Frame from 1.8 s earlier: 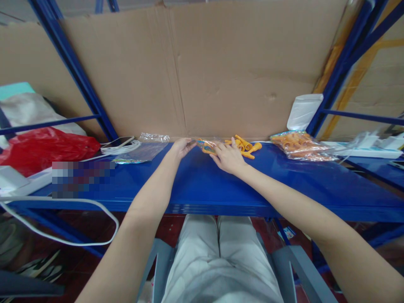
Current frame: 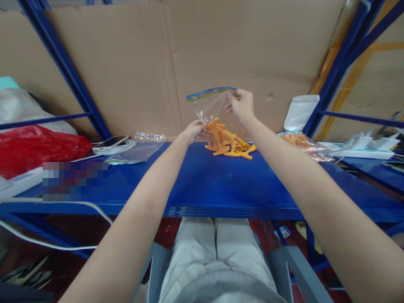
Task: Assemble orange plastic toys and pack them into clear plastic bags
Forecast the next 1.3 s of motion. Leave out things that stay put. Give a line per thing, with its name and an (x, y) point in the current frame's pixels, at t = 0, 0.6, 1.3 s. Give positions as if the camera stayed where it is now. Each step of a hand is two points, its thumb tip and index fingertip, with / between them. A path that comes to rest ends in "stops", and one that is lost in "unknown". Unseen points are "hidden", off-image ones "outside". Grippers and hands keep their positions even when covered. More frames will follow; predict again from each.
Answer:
clear plastic bag with colorful header: (213, 114) (220, 111) (213, 100)
left hand: (208, 123)/(206, 122) (210, 121)/(208, 119) (205, 115)/(206, 114)
right hand: (224, 88)/(222, 95) (231, 105)/(231, 108) (227, 94)/(224, 94)

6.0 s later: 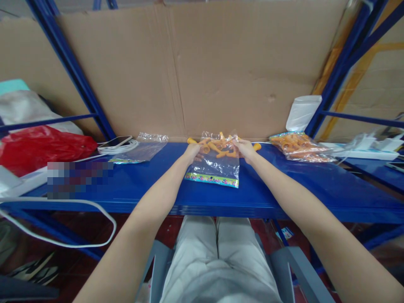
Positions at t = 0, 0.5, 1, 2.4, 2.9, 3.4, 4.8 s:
clear plastic bag with colorful header: (216, 160) (213, 160) (223, 156) (211, 115) (140, 134) (143, 147) hidden

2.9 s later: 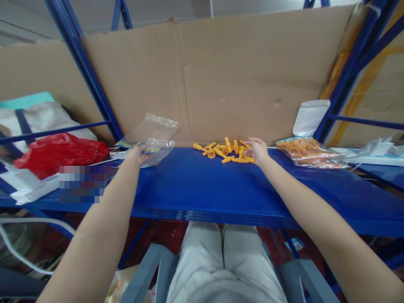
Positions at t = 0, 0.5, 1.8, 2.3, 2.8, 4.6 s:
clear plastic bag with colorful header: (149, 140) (151, 152) hidden (149, 154) stops
clear plastic bag with colorful header: (302, 147) (302, 147) (306, 146) (302, 146) (300, 141) (224, 155)
bunch of orange plastic toy parts: hidden hidden (308, 147) (304, 146) (301, 142) (226, 155)
left hand: (148, 149)/(146, 143) (145, 157)/(118, 148) unknown
right hand: (245, 144)/(249, 139) (245, 145)/(247, 139) (282, 145)/(293, 138) (285, 150)/(295, 143) (290, 145)/(295, 139) (237, 164)/(230, 153)

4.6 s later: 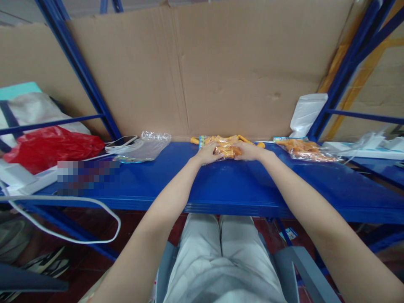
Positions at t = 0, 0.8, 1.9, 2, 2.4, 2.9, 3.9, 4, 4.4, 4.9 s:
clear plastic bag with colorful header: (222, 149) (224, 149) (224, 150) (225, 150) (226, 150) (227, 151) (232, 151) stops
bunch of orange plastic toy parts: (224, 149) (226, 149) (226, 150) (226, 150) (228, 150) (228, 151) (234, 151) stops
left hand: (224, 155)/(222, 146) (221, 156)/(218, 149) (221, 156)/(219, 150) (221, 156)/(219, 150) (222, 157)/(221, 150) (222, 159)/(221, 151) (224, 158)/(223, 151) (224, 156)/(222, 149) (213, 147)/(210, 144) (211, 150)/(211, 144)
right hand: (235, 158)/(228, 148) (245, 150)/(244, 153) (241, 145)/(243, 146) (242, 144)/(243, 146) (249, 145)/(247, 147) (240, 145)/(242, 146) (251, 144)/(253, 143) (250, 142)/(251, 143) (232, 143)/(235, 133) (220, 161)/(209, 153)

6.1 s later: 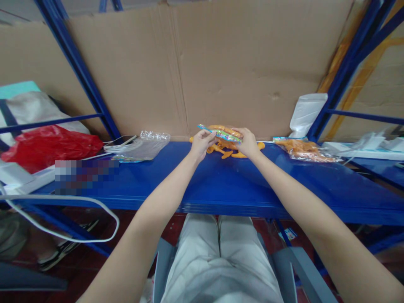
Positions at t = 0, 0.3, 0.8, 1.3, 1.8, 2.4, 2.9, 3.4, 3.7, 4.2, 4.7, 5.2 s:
clear plastic bag with colorful header: (223, 136) (223, 137) (227, 132) (234, 114) (231, 118) (226, 116) (223, 103) (220, 92) (221, 90) (224, 97) (218, 131) (220, 139)
bunch of orange plastic toy parts: (225, 134) (224, 137) (228, 134) (230, 129) (230, 133) (225, 135) (223, 139) (224, 149) stops
left hand: (217, 131)/(210, 135) (212, 132)/(208, 132) (214, 127)/(215, 126) (217, 103)/(218, 103) (221, 120)/(219, 116) (210, 115)/(211, 114) (210, 105)/(207, 105) (206, 96)/(202, 98) (204, 92)/(201, 97) (202, 95)/(198, 95) (200, 118)/(198, 118) (203, 131)/(203, 127)
right hand: (231, 139)/(229, 130) (235, 134)/(230, 129) (240, 119)/(238, 125) (243, 92)/(240, 98) (241, 93)/(238, 98) (238, 117)/(238, 116) (235, 105)/(237, 105) (237, 96)/(238, 99) (241, 95)/(239, 96) (248, 96)/(246, 97) (240, 137)/(237, 140) (244, 130)/(246, 127)

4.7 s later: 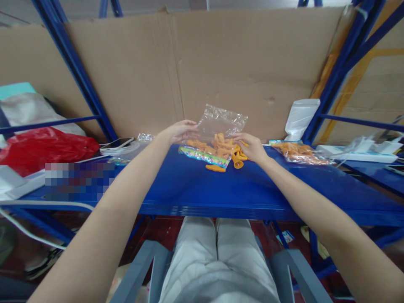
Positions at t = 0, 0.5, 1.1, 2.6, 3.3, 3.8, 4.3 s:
clear plastic bag with colorful header: (215, 135) (217, 142) (234, 134) (138, 147) stops
left hand: (198, 122)/(195, 121) (200, 134)/(200, 130) (207, 127)/(208, 132) (141, 151)/(142, 148) unknown
right hand: (236, 140)/(234, 143) (241, 133)/(243, 130) (253, 135)/(257, 136) (255, 138)/(258, 137) (256, 138)/(259, 136) (255, 137)/(257, 137) (250, 144)/(248, 141)

